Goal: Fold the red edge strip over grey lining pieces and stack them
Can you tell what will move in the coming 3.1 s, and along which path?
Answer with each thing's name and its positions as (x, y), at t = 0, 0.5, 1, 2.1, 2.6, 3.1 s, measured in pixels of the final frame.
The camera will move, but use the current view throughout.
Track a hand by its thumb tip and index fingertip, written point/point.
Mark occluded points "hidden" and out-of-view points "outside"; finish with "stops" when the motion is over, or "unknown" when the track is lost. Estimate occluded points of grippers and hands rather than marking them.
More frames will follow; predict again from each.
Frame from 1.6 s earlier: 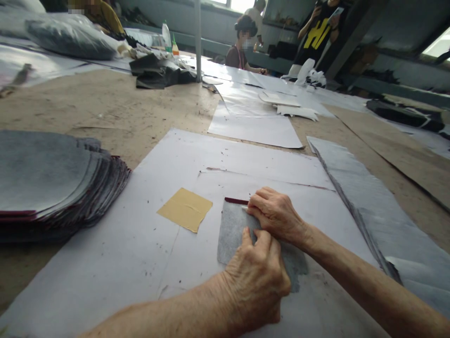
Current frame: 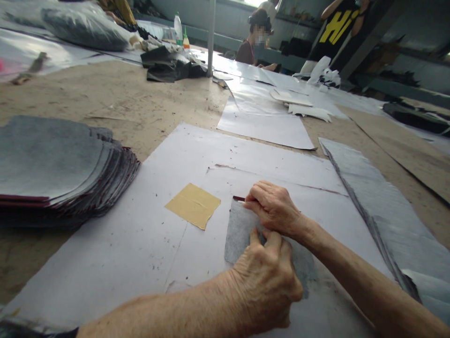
left hand: (287, 285)/(281, 267) (288, 280)/(281, 267) (291, 279)/(281, 265) (285, 275)/(284, 248) (284, 271)/(287, 243) (284, 270)/(287, 244)
right hand: (246, 199)/(249, 205) (237, 196)/(241, 201) (256, 203)/(260, 209) (294, 214)/(297, 220) (311, 220)/(315, 226) (313, 219)/(315, 223)

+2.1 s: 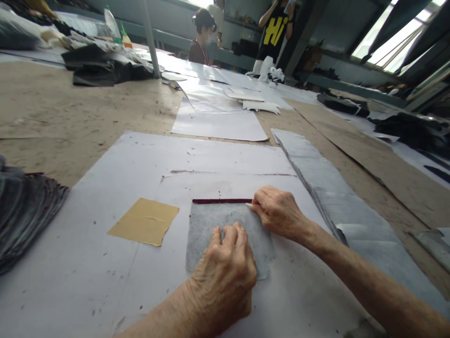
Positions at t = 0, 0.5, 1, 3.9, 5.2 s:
grey lining piece with red edge: (226, 238) (229, 239) (229, 238) (230, 228) (231, 156)
left hand: (248, 264)/(246, 238) (246, 260)/(247, 233) (245, 259)/(247, 234) (246, 236)/(246, 235) (247, 242)/(250, 238)
right hand: (252, 204)/(255, 208) (268, 205)/(271, 209) (270, 204)/(271, 207) (252, 219)/(248, 206) (226, 174)/(228, 166)

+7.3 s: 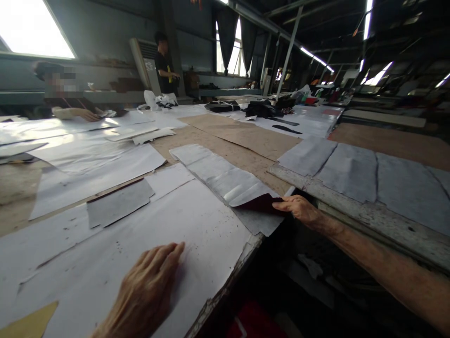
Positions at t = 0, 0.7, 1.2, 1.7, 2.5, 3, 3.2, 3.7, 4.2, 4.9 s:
grey lining piece with red edge: (255, 197) (254, 195) (238, 194) (215, 193) (167, 298) (161, 303) (162, 303) (160, 305) (159, 304) (156, 307)
left hand: (175, 264)/(190, 246) (246, 225)/(248, 214) (250, 229)/(244, 220) (185, 206)/(201, 213) (133, 270)/(143, 253) (125, 274)/(145, 265) (127, 277)/(146, 266) (129, 276)/(147, 266) (126, 275)/(146, 264) (128, 276)/(145, 270)

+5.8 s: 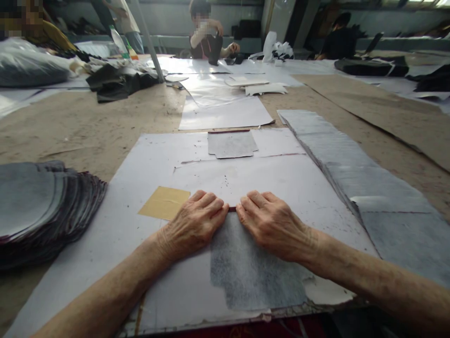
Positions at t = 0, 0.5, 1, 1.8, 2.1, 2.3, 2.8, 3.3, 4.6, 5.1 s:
grey lining piece with red edge: (253, 259) (250, 253) (247, 253) (251, 255) (260, 257) (261, 262) (258, 245) (240, 211) hidden (239, 147)
left hand: (223, 215)/(230, 210) (193, 209)/(212, 210) (202, 222)/(204, 231) (200, 221)/(211, 227) (202, 217)/(210, 223) (212, 208)/(213, 211) (220, 205)/(217, 214) (199, 176)/(194, 189) (209, 185)/(204, 175) (205, 182)/(203, 174)
right hand: (244, 215)/(240, 214) (239, 215)/(225, 210) (239, 214)/(216, 208) (242, 215)/(220, 209) (243, 205)/(228, 203) (240, 208)/(239, 206) (243, 206)/(243, 210) (261, 196)/(258, 195) unknown

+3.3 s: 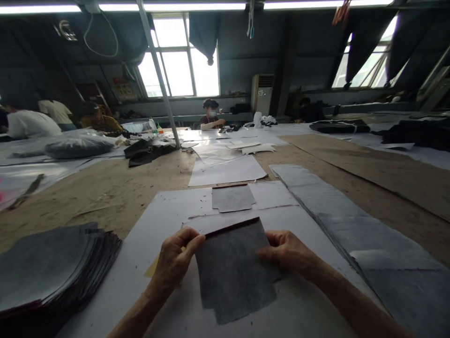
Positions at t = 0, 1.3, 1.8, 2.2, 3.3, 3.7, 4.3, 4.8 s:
grey lining piece with red edge: (234, 269) hidden (238, 202) (235, 195) (233, 199) (226, 191) (232, 203) (238, 215)
left hand: (203, 234)/(198, 246) (212, 242)/(208, 231) (208, 239)/(207, 229) (223, 204)/(215, 201) (218, 200)/(213, 205) (219, 195)/(212, 197) unknown

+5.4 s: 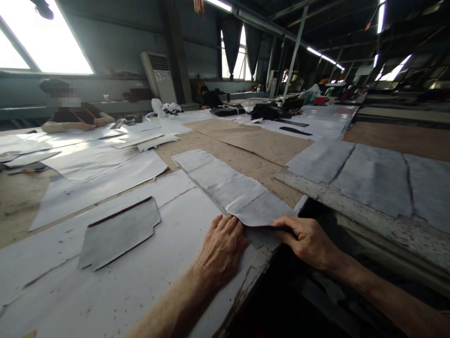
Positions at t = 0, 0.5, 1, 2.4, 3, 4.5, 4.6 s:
grey lining piece with red edge: (266, 210) (273, 192) hidden outside stops
left hand: (246, 241)/(250, 226) (246, 241)/(245, 223) (238, 234)/(238, 219) (129, 289)/(152, 280) (132, 290)/(152, 286) (92, 314)/(118, 295) (89, 318)/(116, 298)
right hand: (276, 229)/(272, 230) (286, 180)/(290, 183) unknown

